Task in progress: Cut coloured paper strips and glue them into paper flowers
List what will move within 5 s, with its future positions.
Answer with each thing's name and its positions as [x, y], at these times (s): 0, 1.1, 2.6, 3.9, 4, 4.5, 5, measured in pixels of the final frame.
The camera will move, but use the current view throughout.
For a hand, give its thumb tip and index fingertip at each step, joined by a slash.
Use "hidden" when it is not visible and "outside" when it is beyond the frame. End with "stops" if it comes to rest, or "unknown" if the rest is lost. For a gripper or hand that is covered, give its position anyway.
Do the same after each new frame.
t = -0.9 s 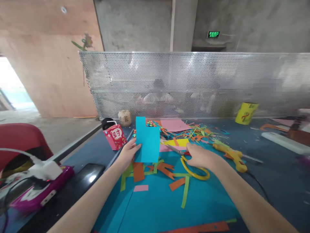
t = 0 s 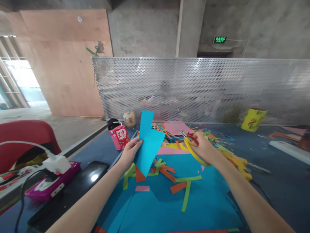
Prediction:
blue paper sheet: [149, 146] [156, 158] [156, 163] [155, 165] [154, 166] stops
yellow-handled scissors: [191, 144] [186, 155] [185, 157] stops
left hand: [144, 140]/[145, 138] [153, 148]/[153, 151] [153, 149]/[152, 153] [153, 150]/[151, 155] [153, 150]/[151, 156] [154, 152]/[155, 156] [154, 151]/[155, 156]
right hand: [187, 145]/[191, 141] [180, 157]/[185, 157] [177, 156]/[185, 157] [178, 162]/[180, 158] [178, 161]/[181, 159] [177, 160]/[179, 159] [177, 158]/[180, 159]

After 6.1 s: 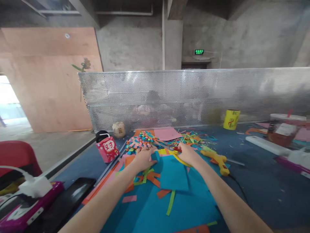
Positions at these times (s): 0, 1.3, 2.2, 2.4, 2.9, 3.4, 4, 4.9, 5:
yellow-handled scissors: [176, 155] [166, 157] [164, 165] stops
small blue paper piece: [155, 156] [144, 152] [136, 147] stops
left hand: [156, 162]/[157, 150] [142, 152]/[139, 158] [135, 149]/[135, 154] [135, 150]/[135, 153] [136, 150]/[136, 152] [136, 150]/[136, 153] [137, 150]/[137, 153] [137, 151]/[136, 155] [137, 151]/[136, 156]
right hand: [177, 154]/[180, 151] [159, 161]/[163, 156] [156, 169]/[164, 165] [157, 167]/[164, 164] [157, 169]/[164, 166] [155, 167]/[164, 166] [157, 168]/[165, 167] [157, 168]/[166, 167] [157, 168]/[167, 168]

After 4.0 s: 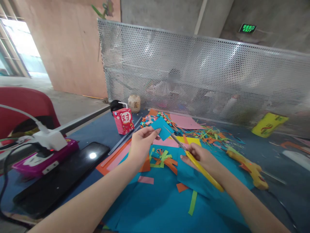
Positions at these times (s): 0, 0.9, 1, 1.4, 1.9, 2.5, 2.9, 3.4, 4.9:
small blue paper piece: [162, 128] [162, 128] [162, 128] [163, 132] [164, 135] [166, 136] [168, 139] [169, 140] [162, 128]
left hand: [162, 130]/[160, 132] [161, 130]/[158, 135] [161, 130]/[158, 135] [163, 132]/[160, 138] [165, 134]/[161, 140] [167, 136]/[162, 143] [170, 139]/[165, 146] [170, 138]/[166, 145] [160, 130]/[158, 130]

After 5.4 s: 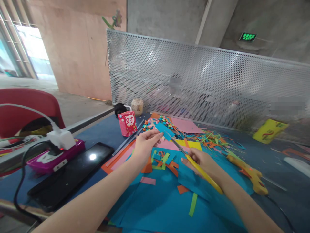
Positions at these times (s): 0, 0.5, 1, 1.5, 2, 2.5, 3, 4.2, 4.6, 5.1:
small blue paper piece: [165, 131] [165, 132] [166, 133] [166, 134] [166, 135] [167, 135] [169, 139] [170, 141] [169, 140] [161, 131]
left hand: [163, 133]/[160, 133] [165, 134]/[163, 135] [166, 135]/[163, 136] [167, 136]/[163, 136] [167, 137]/[163, 136] [168, 137]/[163, 136] [171, 140]/[163, 137] [173, 143]/[166, 140] [170, 141]/[164, 139] [161, 131]/[155, 130]
right hand: [182, 160]/[191, 162] [181, 160]/[189, 161] [181, 160]/[189, 161] [180, 160]/[189, 161] [180, 160]/[190, 161] [181, 159]/[190, 162] [180, 160]/[188, 162] [180, 158]/[189, 162] [181, 152]/[189, 155] [180, 159]/[187, 159]

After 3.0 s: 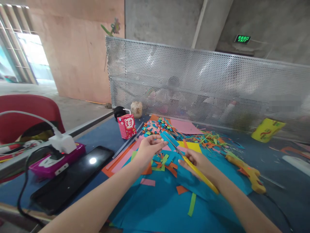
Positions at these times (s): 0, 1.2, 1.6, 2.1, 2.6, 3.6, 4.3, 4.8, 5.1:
small blue paper piece: [168, 140] [168, 143] [167, 142] [160, 133] [161, 134] [162, 135] [164, 138] stops
left hand: [169, 142]/[162, 139] [171, 145]/[165, 142] [168, 142]/[162, 141] [159, 133]/[154, 132] [162, 135]/[156, 134] [162, 135]/[158, 135] [164, 137]/[159, 136] [167, 139]/[161, 137] [167, 140]/[161, 138]
right hand: [178, 161]/[187, 162] [178, 159]/[188, 162] [179, 153]/[187, 156] [179, 160]/[186, 160] stops

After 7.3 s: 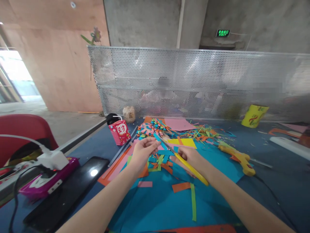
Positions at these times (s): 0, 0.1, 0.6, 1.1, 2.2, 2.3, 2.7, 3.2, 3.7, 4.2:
yellow-handled scissors: [180, 158] [180, 158] [179, 157] [183, 152] [185, 152] [185, 150] [184, 153] [183, 156] stops
small blue paper piece: [161, 142] [161, 141] [162, 142] [158, 144] [160, 140] [160, 140] [157, 137] [151, 133] [153, 135] [154, 136]
left hand: [161, 142]/[157, 141] [161, 142]/[156, 141] [162, 144]/[157, 142] [160, 145]/[156, 144] [162, 153]/[168, 145] [161, 147]/[162, 138] [155, 137]/[152, 131] [148, 132]/[146, 124] [151, 134]/[149, 126] [151, 134]/[148, 127]
right hand: [171, 156]/[181, 158] [171, 156]/[181, 158] [170, 157]/[181, 159] [175, 150]/[187, 153] [177, 149]/[187, 151] [178, 147]/[187, 150] [176, 153]/[183, 154] [175, 158]/[182, 158] stops

